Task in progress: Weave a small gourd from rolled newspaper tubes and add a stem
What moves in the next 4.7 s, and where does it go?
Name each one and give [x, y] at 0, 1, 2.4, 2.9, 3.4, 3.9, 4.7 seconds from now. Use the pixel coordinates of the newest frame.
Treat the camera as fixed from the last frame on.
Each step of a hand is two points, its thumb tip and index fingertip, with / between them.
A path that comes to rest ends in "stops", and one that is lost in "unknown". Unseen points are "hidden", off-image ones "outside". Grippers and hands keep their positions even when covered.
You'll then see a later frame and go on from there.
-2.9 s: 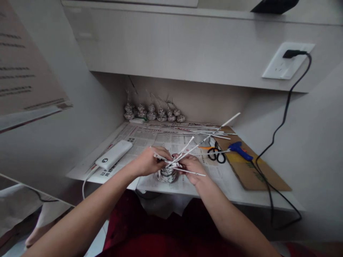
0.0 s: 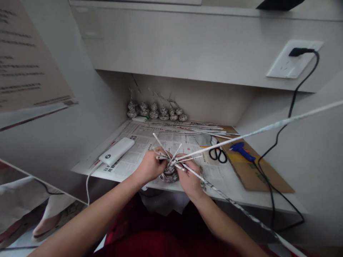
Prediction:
left hand: [164, 159]/[172, 159] [167, 156]/[168, 155] [166, 161]/[178, 162] [168, 159]/[174, 158] [169, 159]/[172, 157] [172, 159]/[174, 157] [168, 160]/[173, 160]
right hand: [177, 162]/[174, 160] [176, 156]/[175, 155] [175, 154]/[178, 155] [176, 162]/[177, 159] [176, 161]/[176, 159] [177, 163]/[175, 162] [176, 159]/[176, 160]

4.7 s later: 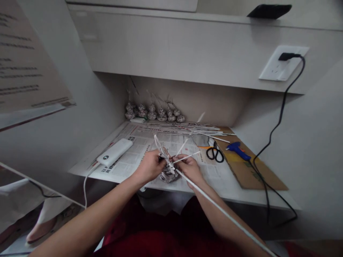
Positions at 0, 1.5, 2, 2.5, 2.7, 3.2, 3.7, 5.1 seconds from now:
left hand: [166, 160]/[171, 160] [170, 154]/[170, 154] [171, 154]/[171, 154] [173, 154]/[172, 154] [172, 151]/[173, 146] [171, 156]/[173, 151] [170, 158]/[175, 158] [169, 163]/[168, 153]
right hand: [173, 159]/[174, 159] [178, 157]/[176, 156] [180, 164]/[178, 159] [179, 154]/[179, 155] [179, 150]/[179, 152] [177, 149]/[176, 150] [174, 152]/[177, 153] [168, 160]/[171, 153]

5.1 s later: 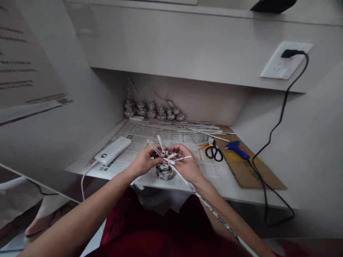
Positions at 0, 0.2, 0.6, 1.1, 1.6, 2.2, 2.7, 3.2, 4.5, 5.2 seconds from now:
partly woven newspaper gourd: [165, 168] [165, 168] [165, 169] [165, 168] [165, 169] [167, 169] [169, 166] stops
left hand: [167, 161]/[167, 151] [166, 160]/[167, 156] [166, 161]/[168, 153] [163, 160]/[163, 160] [164, 159]/[162, 160] [165, 158]/[160, 160] [167, 154]/[160, 157] [167, 153]/[165, 155] [168, 155]/[165, 155] [169, 155]/[168, 153]
right hand: [167, 158]/[170, 151] [166, 159]/[172, 151] [167, 159]/[173, 151] [171, 157]/[171, 160] [168, 159]/[169, 158] [172, 162]/[170, 158] [176, 152]/[174, 157] [169, 156]/[169, 154] [172, 154]/[173, 154] [174, 155]/[175, 155]

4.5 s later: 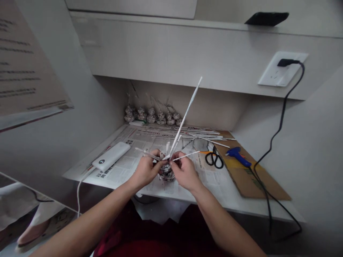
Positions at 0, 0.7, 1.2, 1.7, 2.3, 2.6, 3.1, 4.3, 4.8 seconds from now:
left hand: [166, 162]/[163, 162] [167, 162]/[166, 160] [167, 162]/[167, 160] [166, 162]/[166, 160] [169, 170]/[169, 167] [168, 172]/[171, 172] [167, 169]/[168, 168] [166, 168]/[168, 171] [166, 166]/[165, 168]

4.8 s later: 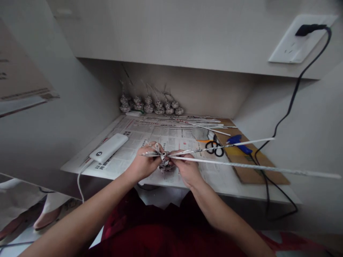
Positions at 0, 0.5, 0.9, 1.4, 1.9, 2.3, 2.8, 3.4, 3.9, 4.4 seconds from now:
left hand: [165, 156]/[164, 158] [166, 157]/[165, 156] [164, 159]/[163, 155] [165, 158]/[164, 157] [163, 153]/[160, 154] [162, 151]/[158, 153] [163, 152]/[160, 154] [166, 156]/[163, 156] stops

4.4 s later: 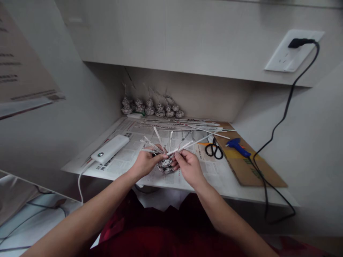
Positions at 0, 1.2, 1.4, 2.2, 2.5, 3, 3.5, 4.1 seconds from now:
right hand: [174, 153]/[173, 158] [174, 161]/[174, 161] [175, 164]/[174, 161] [174, 165]/[178, 159] [173, 165]/[174, 159] [175, 169]/[173, 159] [178, 174]/[172, 162] [180, 167]/[175, 165]

